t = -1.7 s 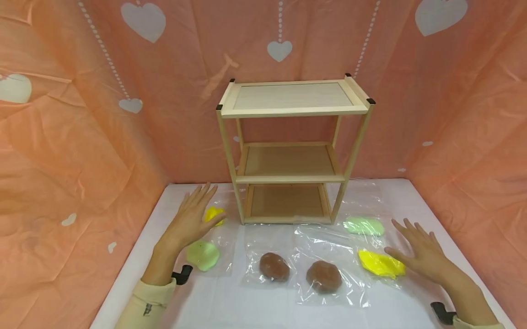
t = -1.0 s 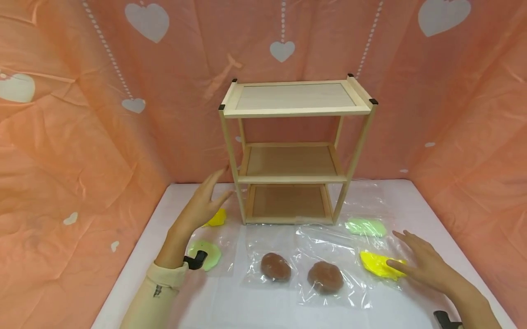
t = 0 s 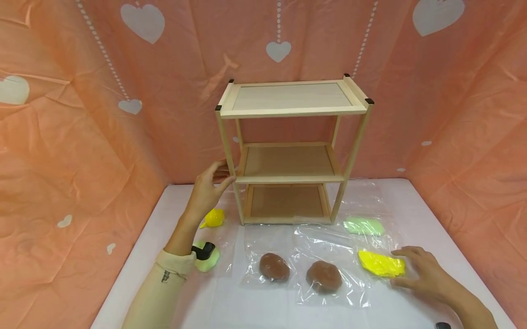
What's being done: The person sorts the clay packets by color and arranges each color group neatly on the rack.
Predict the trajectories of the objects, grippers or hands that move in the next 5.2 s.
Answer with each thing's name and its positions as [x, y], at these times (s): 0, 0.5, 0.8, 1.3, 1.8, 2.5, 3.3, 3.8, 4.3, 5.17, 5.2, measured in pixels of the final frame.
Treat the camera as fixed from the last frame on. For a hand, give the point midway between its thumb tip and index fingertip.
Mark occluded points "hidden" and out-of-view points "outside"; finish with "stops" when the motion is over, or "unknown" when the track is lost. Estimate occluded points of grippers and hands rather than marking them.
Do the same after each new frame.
bag of long yellow clay: [381, 264] [381, 264] [381, 264] [379, 260] [378, 258] [380, 245] [387, 219] [401, 197] [417, 175] [392, 127] [390, 125]
right hand: [389, 269] [389, 270] [388, 269] [385, 266] [384, 263] [388, 250] [401, 228] [414, 213] [431, 193] [405, 143] [403, 141]

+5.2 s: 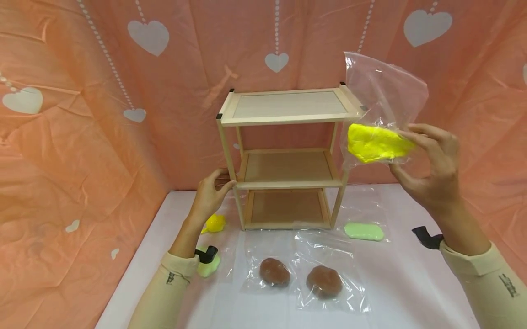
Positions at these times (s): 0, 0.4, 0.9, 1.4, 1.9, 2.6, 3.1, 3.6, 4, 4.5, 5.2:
bag of long yellow clay: [382, 131] [362, 115] [343, 92] [331, 83] [324, 87] [321, 94] stops
right hand: [395, 146] [377, 127] [357, 103] [342, 94] [335, 97] [331, 102] [328, 104] [329, 102] [330, 98] [340, 101] [358, 120]

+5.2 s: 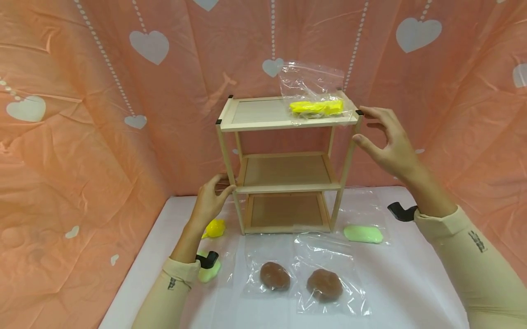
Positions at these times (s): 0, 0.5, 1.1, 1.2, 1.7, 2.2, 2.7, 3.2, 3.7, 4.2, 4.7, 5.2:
right hand: [353, 123] [355, 146] [348, 164] [347, 166] [343, 168] stops

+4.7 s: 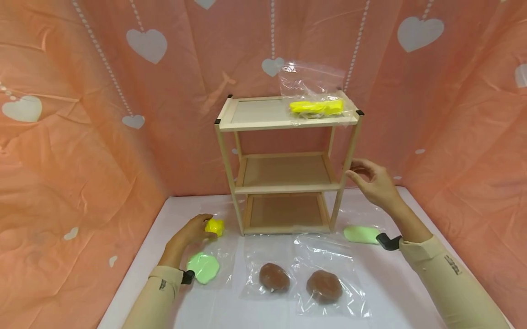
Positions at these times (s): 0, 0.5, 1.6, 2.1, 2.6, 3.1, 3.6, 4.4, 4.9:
bag of round yellow clay: [215, 227] [214, 227] [209, 219] [205, 211] [201, 203] [194, 193] [183, 182] [170, 158] [169, 133]
left hand: [212, 226] [211, 229] [203, 219] [199, 212] [195, 206] [187, 196] [176, 184] [164, 160] [162, 138]

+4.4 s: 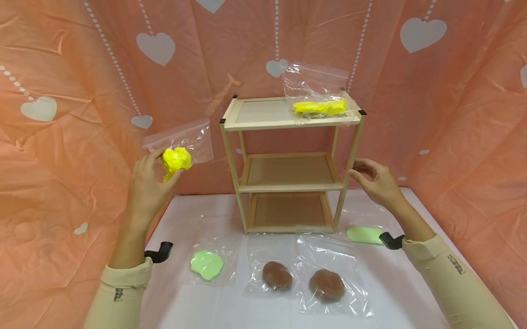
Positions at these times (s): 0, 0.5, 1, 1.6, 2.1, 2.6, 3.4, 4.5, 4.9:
bag of round yellow clay: [177, 156] [175, 132] [194, 113] [230, 103] [248, 102] [256, 104] stops
left hand: [171, 159] [170, 137] [188, 118] [224, 107] [244, 104] [251, 105] [252, 106] [227, 108] [220, 120]

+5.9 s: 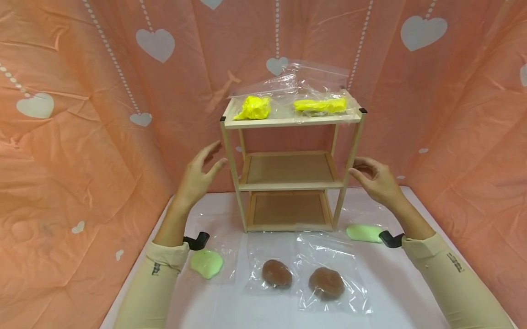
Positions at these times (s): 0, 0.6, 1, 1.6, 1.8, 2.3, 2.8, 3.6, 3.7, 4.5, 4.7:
left hand: [221, 151] [222, 166] [216, 185] [204, 214] [201, 222] [200, 240] [202, 253] [201, 262] stops

